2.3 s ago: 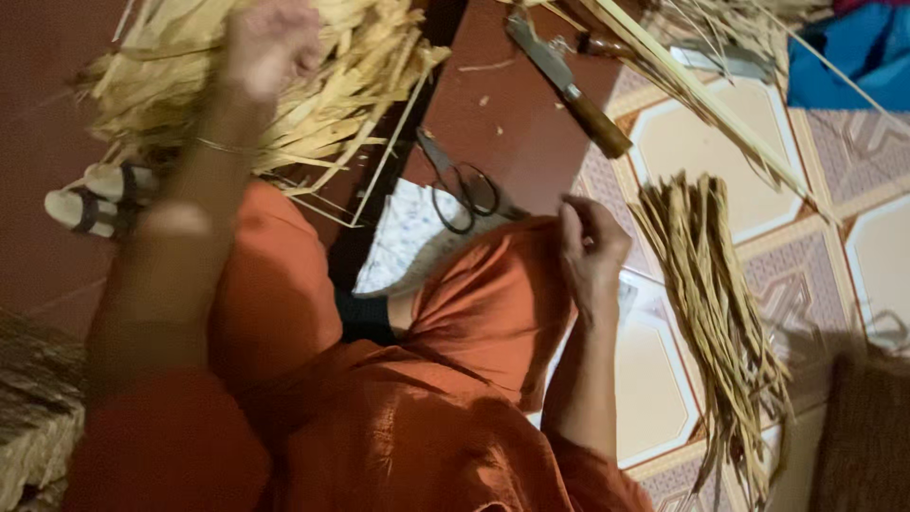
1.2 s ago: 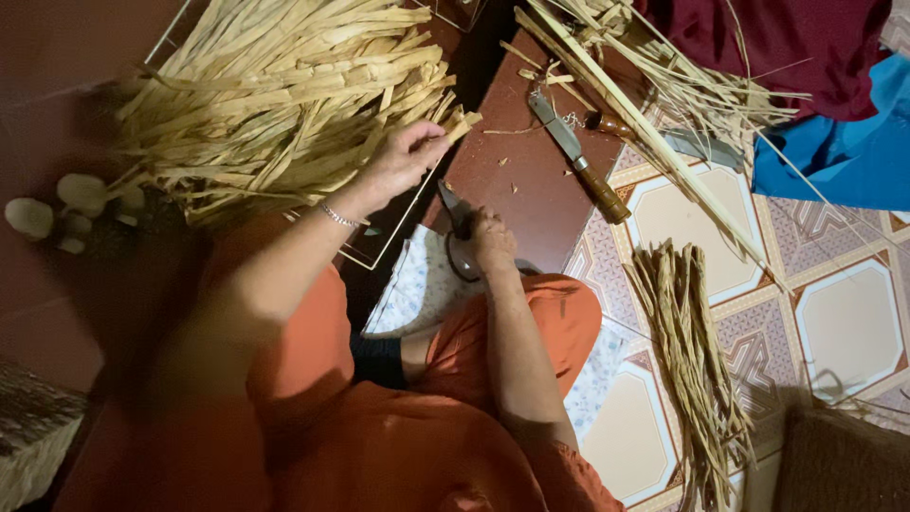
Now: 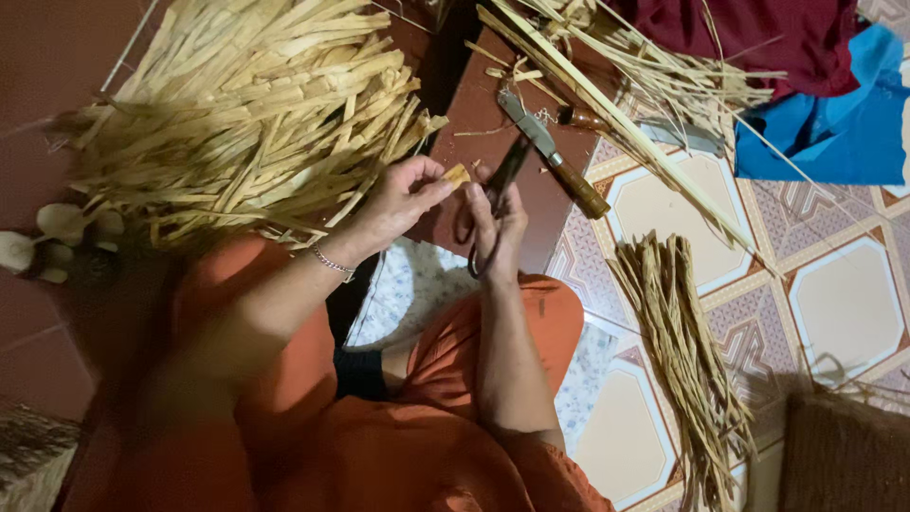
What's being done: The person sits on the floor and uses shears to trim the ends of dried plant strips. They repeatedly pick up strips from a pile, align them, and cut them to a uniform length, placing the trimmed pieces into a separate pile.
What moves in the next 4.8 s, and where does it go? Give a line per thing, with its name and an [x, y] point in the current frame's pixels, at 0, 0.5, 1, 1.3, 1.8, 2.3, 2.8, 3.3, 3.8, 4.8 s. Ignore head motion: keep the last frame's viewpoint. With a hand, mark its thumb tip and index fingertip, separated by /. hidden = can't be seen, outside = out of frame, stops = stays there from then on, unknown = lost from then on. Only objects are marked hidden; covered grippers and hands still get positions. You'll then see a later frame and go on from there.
black metal shears: [495, 199] [450, 211] [451, 214] [451, 218] [481, 208] [467, 205] [504, 192] [503, 195] [451, 204] [450, 212]
bunch of dried plant strips: [419, 193] [403, 175] [407, 178] [410, 185] [387, 161] [327, 79] [400, 181] [429, 191] [401, 164] [405, 172]
left hand: [450, 185]/[449, 184] [433, 162]/[429, 164] [438, 170]/[435, 175] [440, 175]/[436, 180] [416, 147]/[415, 154] [353, 78]/[351, 62] [422, 187]/[403, 190] [458, 199]/[444, 199] [432, 168]/[424, 171] [433, 182]/[428, 187]
right hand: [474, 191]/[475, 183] [443, 209]/[431, 202] [446, 209]/[434, 208] [444, 209]/[438, 212] [496, 193]/[464, 200] [472, 189]/[455, 195] [476, 183]/[486, 165] [467, 190]/[483, 169] [443, 202]/[443, 182] [449, 207]/[433, 209]

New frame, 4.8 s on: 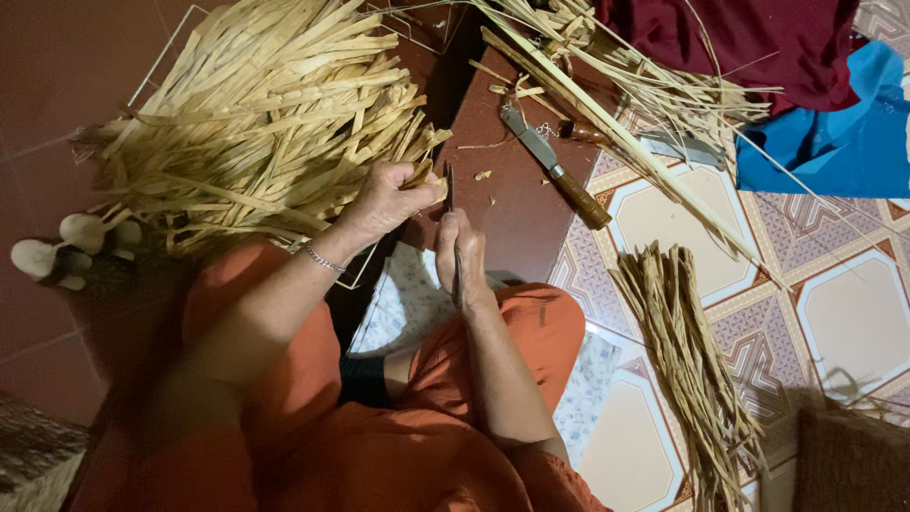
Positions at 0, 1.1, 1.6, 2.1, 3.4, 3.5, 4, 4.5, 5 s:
black metal shears: [452, 220] [481, 209] [459, 215] [485, 213] [453, 218] [454, 219] [451, 218] [454, 218] [490, 217]
bunch of dried plant strips: [409, 181] [367, 132] [392, 164] [416, 189] [406, 174] [405, 174] [407, 173] [409, 176] [412, 180]
left hand: [436, 190]/[431, 196] [398, 132]/[397, 123] [425, 165]/[411, 172] [442, 212]/[436, 196] [436, 178]/[426, 185] [437, 178]/[425, 184] stops
right hand: [451, 214]/[436, 217] [488, 196]/[465, 204] [455, 202]/[444, 210] [456, 204]/[467, 193] [445, 212]/[435, 213] [446, 212]/[436, 213] [449, 215]/[438, 223] [452, 215]/[438, 223] [517, 201]/[473, 208]

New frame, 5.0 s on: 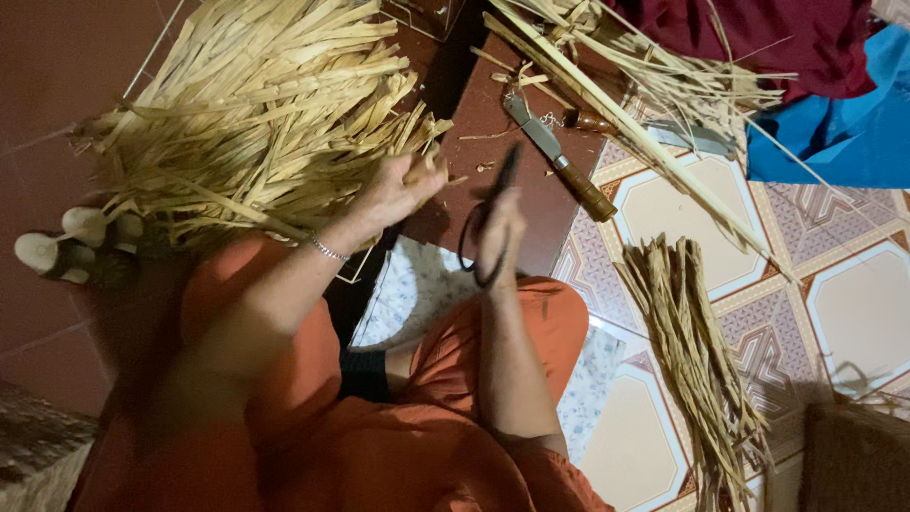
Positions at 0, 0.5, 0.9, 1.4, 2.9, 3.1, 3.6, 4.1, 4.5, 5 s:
black metal shears: [492, 209] [538, 214] [518, 209] [493, 202] [465, 208] [453, 218] stops
bunch of dried plant strips: [412, 172] [422, 168] [424, 167] [414, 191] [399, 170] [396, 170] [403, 172] stops
left hand: [440, 173]/[424, 183] [453, 176]/[450, 161] [459, 166]/[447, 145] [441, 194]/[440, 194] [434, 171]/[428, 182] [430, 170]/[421, 180] [437, 171]/[430, 183] [431, 164]/[428, 180] [432, 167]/[427, 180] [436, 175]/[428, 186]
right hand: [520, 193]/[475, 200] [582, 195]/[527, 191] [502, 189]/[507, 189] [462, 200]/[474, 177] [466, 201]/[449, 206] [448, 210]/[437, 226] [449, 211]/[433, 214] stops

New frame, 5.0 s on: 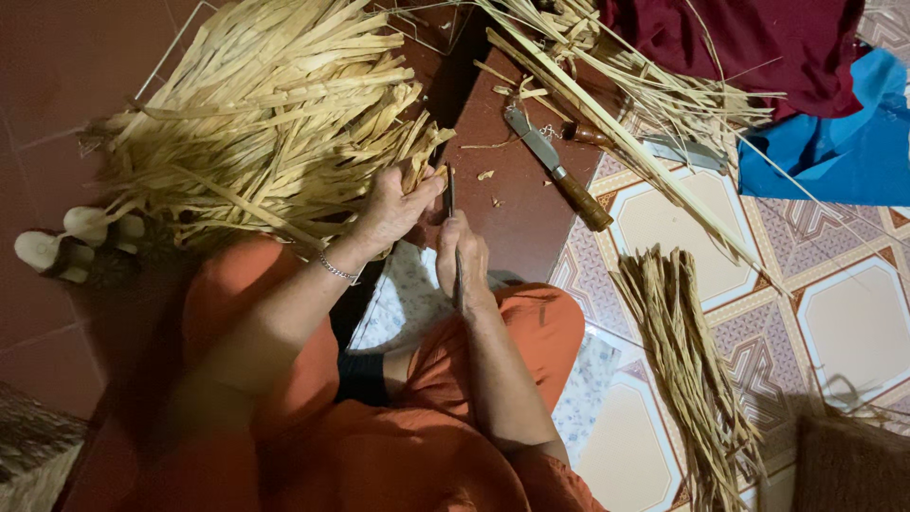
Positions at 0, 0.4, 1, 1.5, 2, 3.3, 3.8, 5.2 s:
black metal shears: [454, 225] [467, 223] [447, 212] [395, 207] [384, 207] [356, 221] [337, 209] [464, 233]
bunch of dried plant strips: [409, 179] [417, 192] [312, 181] [269, 200] [276, 196] [197, 217] [125, 218] [268, 163]
left hand: [439, 181]/[431, 191] [440, 185]/[434, 197] [309, 107]/[318, 133] [251, 118]/[264, 141] [307, 151]/[302, 135] [137, 122]/[170, 147] [34, 114]/[85, 162] [286, 96]/[311, 111]
right hand: [454, 219]/[435, 218] [484, 209]/[447, 216] [427, 208]/[430, 202] [362, 191]/[374, 187] [351, 199]/[365, 194] [337, 237]/[350, 214] [331, 220]/[339, 203] [461, 234]/[476, 218]

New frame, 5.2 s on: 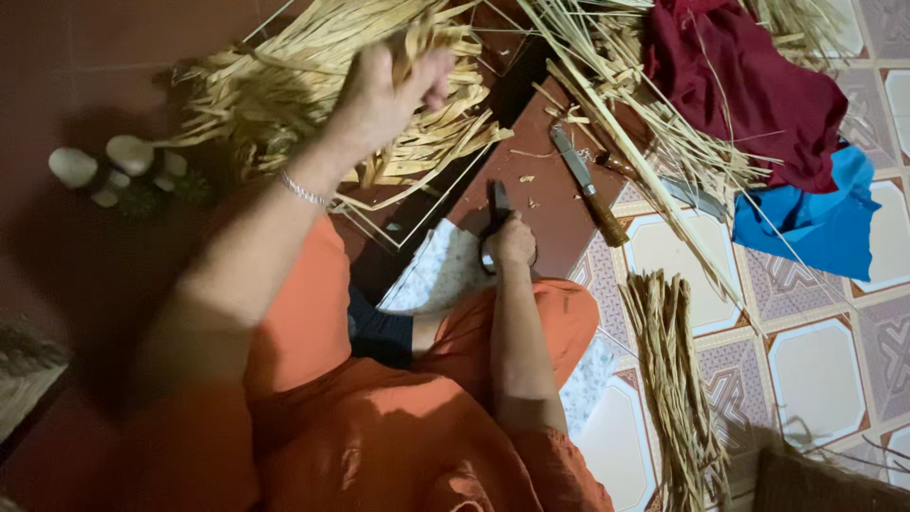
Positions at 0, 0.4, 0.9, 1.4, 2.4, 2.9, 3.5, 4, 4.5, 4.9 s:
bunch of dried plant strips: [405, 100] [441, 118] [416, 141] [347, 181] [398, 143] [433, 133] [429, 168] [426, 188] [427, 200] [431, 207]
left hand: [445, 47]/[450, 67] [526, 6]/[532, 34] unknown
right hand: [497, 225]/[511, 214] [449, 186]/[481, 131] [437, 183]/[420, 204] [437, 293]/[432, 300] [430, 197]/[466, 134] [424, 154]/[418, 166] [434, 194]/[411, 206] [470, 146]/[479, 137] [488, 119]/[496, 117] [490, 111]/[449, 97]

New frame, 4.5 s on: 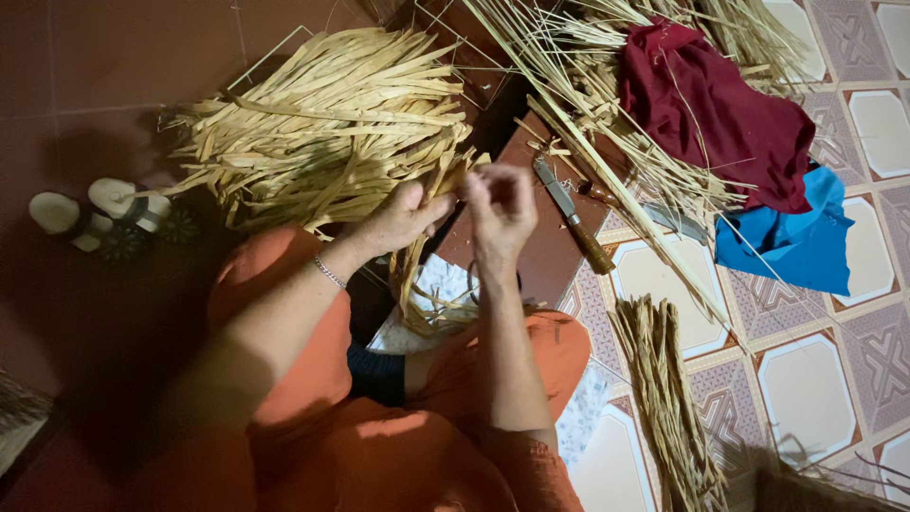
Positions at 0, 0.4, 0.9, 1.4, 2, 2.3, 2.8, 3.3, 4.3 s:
bunch of dried plant strips: [415, 239] [419, 247] [380, 205] [330, 216] [568, 298] [648, 403] [637, 410] hidden hidden
short dried strip offcut: [497, 302] [497, 302] [497, 302] [497, 302] hidden hidden hidden hidden [577, 211]
left hand: [449, 202]/[456, 201] [457, 226]/[456, 228] [361, 103]/[356, 149] [204, 67]/[236, 71] [510, 175]/[512, 190] [635, 308]/[631, 307] [609, 301]/[607, 289] [569, 196]/[575, 191] [549, 251]/[566, 238]
right hand: [471, 169]/[479, 167] [472, 170]/[432, 150] [373, 219]/[367, 234] [393, 292]/[394, 290] [684, 415]/[676, 408] [708, 511]/[710, 507] outside/[699, 511] [653, 268]/[649, 262] [604, 229]/[599, 223]

